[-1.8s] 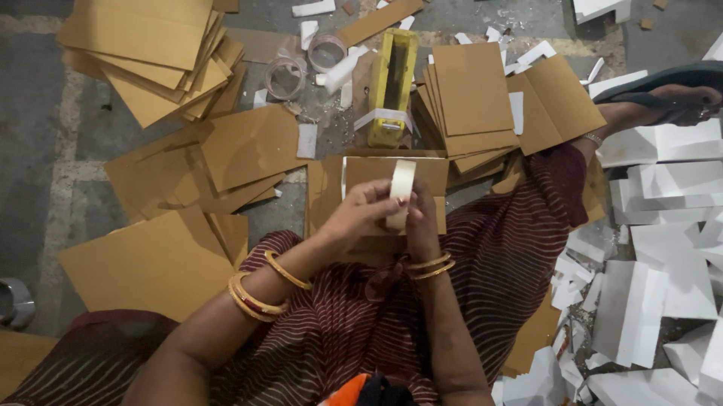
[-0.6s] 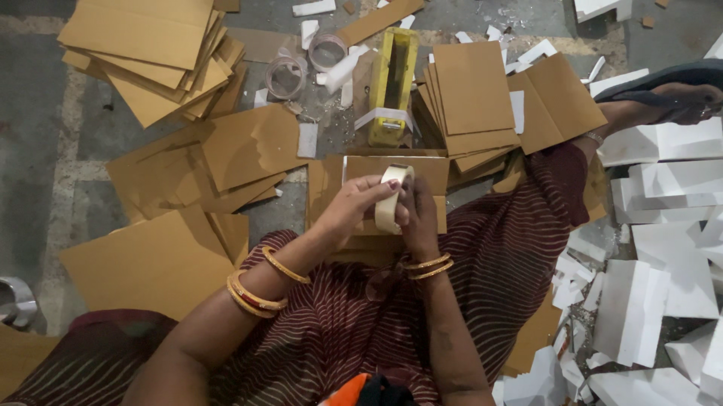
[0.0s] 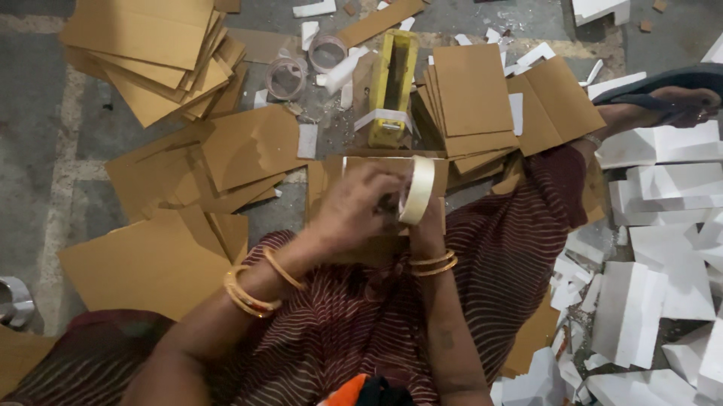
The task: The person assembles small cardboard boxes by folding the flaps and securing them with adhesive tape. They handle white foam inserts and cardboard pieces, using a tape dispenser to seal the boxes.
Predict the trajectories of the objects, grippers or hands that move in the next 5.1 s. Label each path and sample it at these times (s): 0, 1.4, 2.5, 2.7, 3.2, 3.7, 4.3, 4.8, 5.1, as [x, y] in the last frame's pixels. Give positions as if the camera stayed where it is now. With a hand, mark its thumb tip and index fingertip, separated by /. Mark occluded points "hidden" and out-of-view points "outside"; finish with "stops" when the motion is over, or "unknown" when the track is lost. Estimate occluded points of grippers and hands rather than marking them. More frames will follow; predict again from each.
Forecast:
cream-colored adhesive tape roll: [416, 191] [413, 197] [407, 200] [404, 201] [406, 203] [407, 205] [409, 205] [406, 205] [395, 193]
left hand: [389, 205]/[392, 184] [410, 217]/[419, 207] [404, 204]/[410, 207] [402, 200]/[409, 208] [406, 208]/[416, 211] [405, 205]/[418, 214] [406, 210]/[422, 212] [404, 205]/[417, 209] [395, 193]/[408, 194]

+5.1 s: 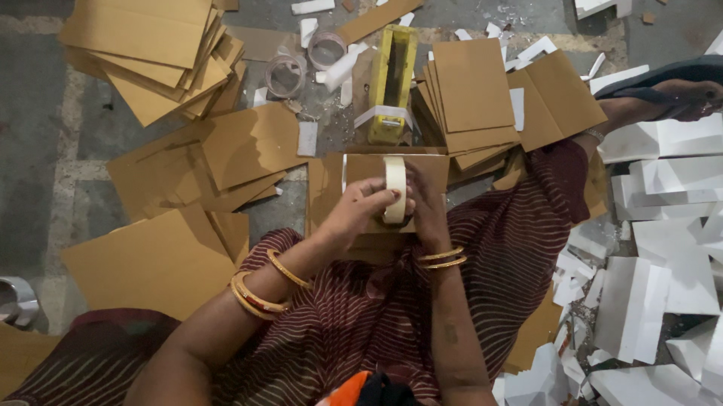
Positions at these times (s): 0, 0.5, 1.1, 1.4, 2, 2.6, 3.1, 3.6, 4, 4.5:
cream-colored adhesive tape roll: [395, 191] [388, 184] [381, 175] [381, 177] [381, 174] [382, 173] [383, 175] [383, 175] [376, 171] [373, 172]
left hand: [395, 190]/[408, 191] [392, 190]/[403, 186] [387, 189]/[394, 178] [387, 195]/[393, 181] [390, 210]/[399, 188] [397, 203]/[402, 190] [393, 209]/[399, 193] [388, 200]/[402, 194] [370, 172]/[384, 175] [367, 162]/[384, 175]
right hand: [409, 182]/[405, 161] [405, 185]/[394, 161] [411, 186]/[408, 169] [399, 190]/[396, 171] [405, 202]/[398, 178] [405, 195]/[399, 175] [401, 196]/[398, 177] [402, 206]/[397, 181] [386, 202]/[401, 166] [380, 198]/[384, 179]

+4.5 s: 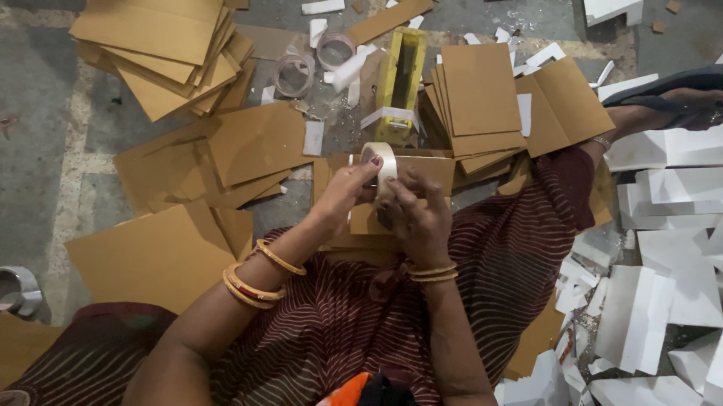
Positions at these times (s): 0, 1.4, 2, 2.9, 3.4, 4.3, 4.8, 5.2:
left hand: [374, 163]/[390, 175] [379, 178]/[390, 178] [381, 179]/[392, 183] [381, 179]/[390, 183] [380, 180]/[391, 181] [381, 172]/[393, 179] stops
right hand: [386, 199]/[391, 179] [388, 204]/[396, 186] [385, 204]/[395, 191] [387, 203]/[395, 185] [382, 203]/[392, 187] [383, 206]/[390, 185] [380, 205]/[384, 194] [383, 202]/[388, 184]

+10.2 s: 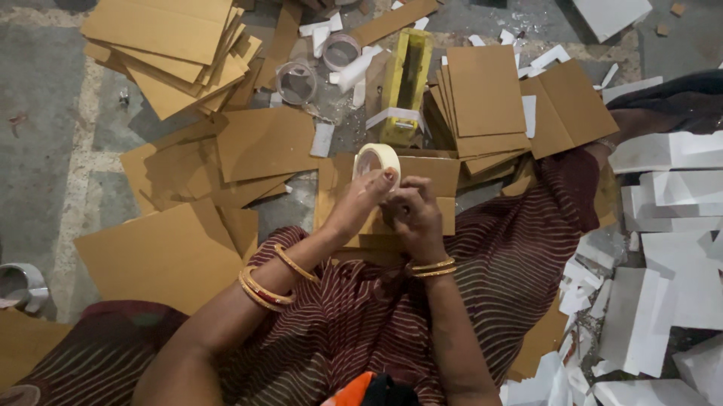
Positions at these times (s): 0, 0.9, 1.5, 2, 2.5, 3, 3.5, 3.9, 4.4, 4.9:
cream-colored adhesive tape roll: [376, 173] [378, 176] [374, 176] [377, 175] [373, 174] [368, 160] [367, 163] [372, 168] [369, 169] [359, 162]
left hand: [385, 174]/[395, 189] [379, 169]/[395, 187] [379, 171]/[391, 189] [381, 171]/[397, 186] [381, 171]/[389, 193] [373, 176]/[391, 170] [406, 226]/[387, 183] [409, 229]/[393, 183] [380, 178]/[388, 168] [360, 154]/[372, 148]
right hand: [387, 207]/[393, 196] [387, 204]/[402, 193] [387, 205]/[396, 194] [389, 205]/[398, 185] [387, 206]/[391, 196] [391, 196]/[390, 190] [399, 193]/[393, 191] [402, 194]/[397, 197] [399, 196]/[396, 200] [397, 199]/[394, 202]

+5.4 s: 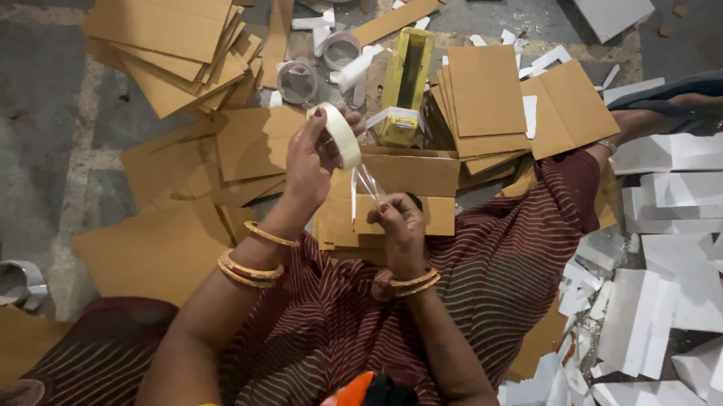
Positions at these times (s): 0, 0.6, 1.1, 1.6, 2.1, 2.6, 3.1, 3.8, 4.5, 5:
cream-colored adhesive tape roll: [336, 136] [348, 154] [348, 163] [341, 151] [319, 126] [374, 161] [374, 161] [410, 177] [426, 84] [406, 64]
left hand: [318, 115]/[340, 112] [345, 130]/[361, 134] [359, 146]/[371, 156] [344, 140]/[360, 132] [334, 118]/[341, 108] [372, 139]/[397, 144] [353, 139]/[389, 134] [380, 164]/[379, 157] [416, 125]/[413, 109] [401, 100]/[397, 92]
right hand: [386, 205]/[381, 208] [382, 215]/[380, 218] [377, 227]/[376, 229] [374, 234]/[373, 232] [373, 238]/[374, 235] [390, 203]/[388, 179] [383, 203]/[397, 164] [423, 196]/[430, 170] [436, 72]/[435, 44] [432, 77]/[468, 10]

